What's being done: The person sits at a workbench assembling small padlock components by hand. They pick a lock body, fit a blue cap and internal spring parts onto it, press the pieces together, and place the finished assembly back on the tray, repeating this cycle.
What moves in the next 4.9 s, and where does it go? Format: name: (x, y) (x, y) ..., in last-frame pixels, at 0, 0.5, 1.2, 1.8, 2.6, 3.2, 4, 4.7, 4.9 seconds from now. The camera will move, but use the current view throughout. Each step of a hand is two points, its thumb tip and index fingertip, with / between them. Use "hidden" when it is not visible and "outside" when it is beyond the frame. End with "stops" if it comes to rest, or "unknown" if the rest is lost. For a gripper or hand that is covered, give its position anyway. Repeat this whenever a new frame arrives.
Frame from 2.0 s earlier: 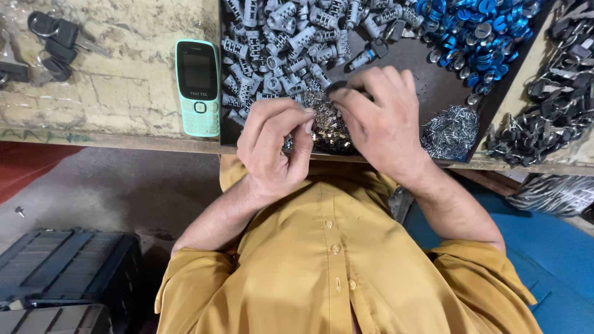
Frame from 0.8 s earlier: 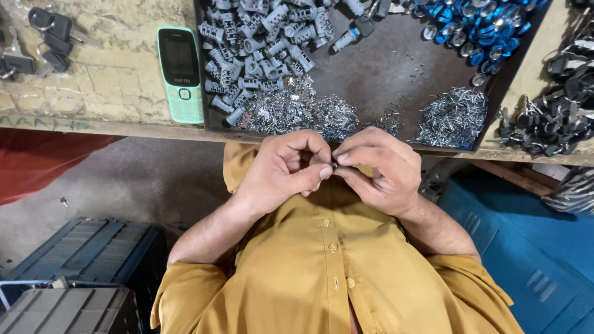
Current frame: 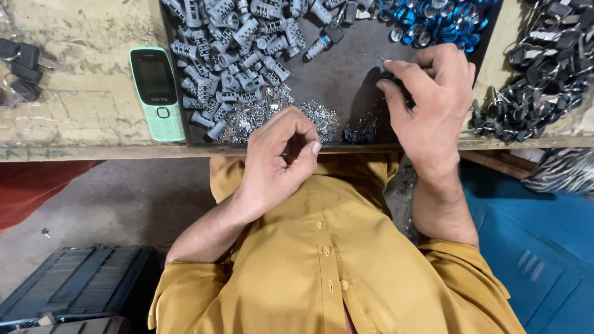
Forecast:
tiny metal shutter and spring piece: hidden hidden (357, 137) (360, 140) (361, 144) (362, 147) (367, 148) (365, 146) (345, 137)
left hand: (318, 144)/(309, 145) (317, 145)/(310, 142) (348, 139)/(344, 140) (353, 142)/(347, 141) (338, 142)/(333, 142) (354, 142)/(353, 146) (359, 144)/(358, 147) (359, 148)/(355, 149) (340, 138)/(336, 139)
right hand: (386, 88)/(392, 70) (389, 74)/(392, 69) (369, 136)/(366, 135) (370, 142)/(368, 136) (441, 126)/(447, 122) (361, 152)/(376, 147) (367, 149)/(381, 146) (363, 150)/(376, 142) (381, 102)/(397, 95)

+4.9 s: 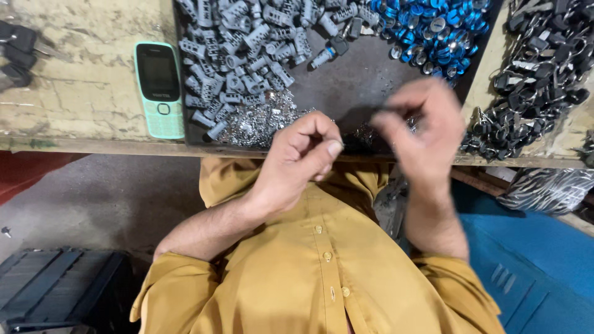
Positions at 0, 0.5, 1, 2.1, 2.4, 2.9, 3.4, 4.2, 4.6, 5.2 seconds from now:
black keys with blue-capped lock cylinder: (339, 46) (339, 46) (339, 46) (339, 46) (339, 46) (339, 46) (339, 46) (339, 46) (339, 46) (339, 167)
grey slotted lock cylinder: hidden hidden (336, 131) (345, 161) (349, 154) (323, 141) (338, 145) (321, 141) (312, 138) (312, 140)
blue lock cap: hidden hidden hidden hidden hidden hidden (347, 141) (329, 140) (320, 138) (322, 141)
tiny metal shutter and spring piece: (342, 146) (317, 141) (328, 141) hidden hidden hidden hidden hidden hidden hidden
left hand: (336, 146)/(332, 147) (312, 143)/(306, 146) (320, 142)/(318, 143) (337, 165)/(325, 162) (343, 158)/(334, 158) (321, 139)/(318, 138) (336, 156)/(336, 147) (338, 158)/(339, 151) (323, 144)/(317, 129) (322, 145)/(323, 134)
right hand: (376, 114)/(392, 109) (317, 64)/(329, 48) (339, 130)/(331, 112) (345, 151)/(359, 150) (354, 147)/(364, 148) (379, 91)/(386, 78) (349, 151)/(349, 130) (326, 166)/(335, 144) (363, 56)/(368, 33) (349, 150)/(352, 136)

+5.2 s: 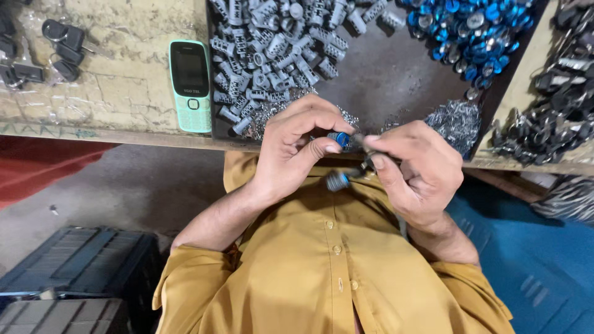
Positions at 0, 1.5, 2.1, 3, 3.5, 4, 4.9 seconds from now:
tiny metal shutter and spring piece: hidden hidden (352, 168) hidden hidden (383, 153) (378, 152)
left hand: (343, 144)/(344, 132) (312, 125)/(307, 118) (349, 168)/(348, 166) (345, 163)/(338, 162) (341, 160)/(333, 158) (376, 154)/(371, 155) (372, 155)/(366, 157)
right hand: (371, 150)/(374, 136) (344, 103)/(345, 96) (349, 171)/(363, 163) (390, 119)/(407, 106) (415, 97)/(425, 97) (386, 154)/(396, 150) (382, 155)/(390, 149)

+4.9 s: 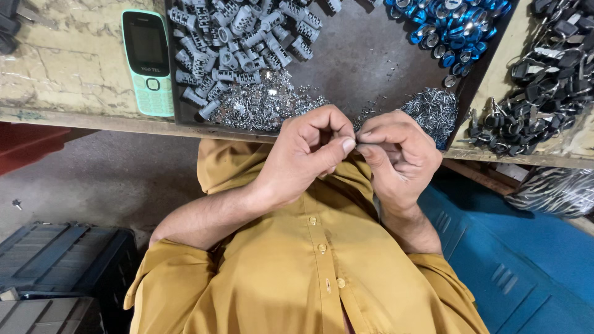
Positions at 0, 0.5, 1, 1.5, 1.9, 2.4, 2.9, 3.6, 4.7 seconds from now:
tiny metal shutter and spring piece: (355, 141) (357, 143) (359, 146) (361, 148) (362, 145) (365, 141) (362, 141) (348, 130) (338, 135)
left hand: (350, 144)/(344, 146) (343, 147)/(338, 146) (336, 150)/(330, 151) (353, 140)/(351, 146) (355, 140)/(354, 143) (356, 138)/(355, 142) (358, 140)/(353, 141) (342, 133)/(337, 132) (331, 135)/(327, 136)
right hand: (360, 144)/(368, 138) (423, 136)/(430, 126) (454, 112)/(451, 118) (358, 149)/(374, 149) (361, 147)/(377, 148) (366, 144)/(377, 143) (360, 143)/(371, 145) (385, 101)/(397, 97) (351, 130)/(357, 117)

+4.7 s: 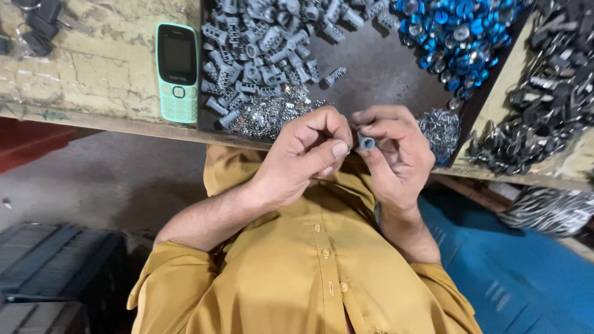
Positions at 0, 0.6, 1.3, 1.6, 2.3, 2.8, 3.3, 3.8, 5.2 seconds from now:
grey slotted lock cylinder: (367, 142) (354, 160) (348, 147) (333, 141) (330, 144) (350, 151) (339, 146) (330, 142) (344, 149)
blue lock cap: hidden hidden hidden hidden hidden (359, 146) (346, 145) (334, 145) (351, 150)
left hand: (343, 147)/(338, 149) (345, 160)/(334, 157) (345, 159)/(344, 151) (330, 139)/(328, 135) (328, 146)/(329, 139) (346, 155)/(348, 153) (350, 172)/(362, 136) (334, 151)/(336, 137) (352, 155)/(351, 145)
right hand: (360, 143)/(367, 132) (354, 154)/(361, 145) (337, 157)/(357, 140) (418, 57)/(425, 45) (443, 45)/(446, 37) (363, 155)/(368, 137) (330, 178)/(351, 155) (458, 156)/(475, 134) (385, 154)/(396, 146)

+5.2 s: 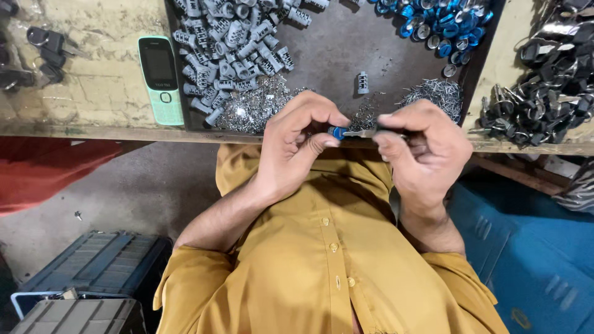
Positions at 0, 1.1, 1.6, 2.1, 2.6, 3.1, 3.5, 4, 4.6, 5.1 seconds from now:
grey slotted lock cylinder: (331, 133) (304, 126) (327, 146) (335, 150) (332, 147) (336, 152) (334, 151) (309, 133) hidden hidden
blue lock cap: (339, 134) (314, 125) (333, 150) (341, 155) (338, 152) (341, 156) (339, 156) (318, 138) (331, 160) hidden
black-headed keys: (369, 134) (361, 124) (388, 135) (400, 143) (394, 137) (404, 141) (393, 140) (366, 155) (344, 162) (342, 154)
left hand: (342, 138)/(338, 128) (319, 128)/(315, 112) (321, 141)/(336, 143) (328, 144)/(344, 152) (326, 142)/(340, 145) (327, 144)/(347, 154) (328, 143)/(342, 151) (311, 140)/(319, 128) (322, 156)/(329, 148) (313, 152)/(331, 145)
right hand: (379, 134)/(391, 124) (374, 122)/(371, 110) (325, 155)/(336, 133) (328, 160)/(345, 142) (326, 159)/(342, 137) (321, 165)/(358, 149) (321, 164)/(345, 141) (352, 164)/(363, 116) (352, 157)/(330, 127) (345, 137)/(339, 103)

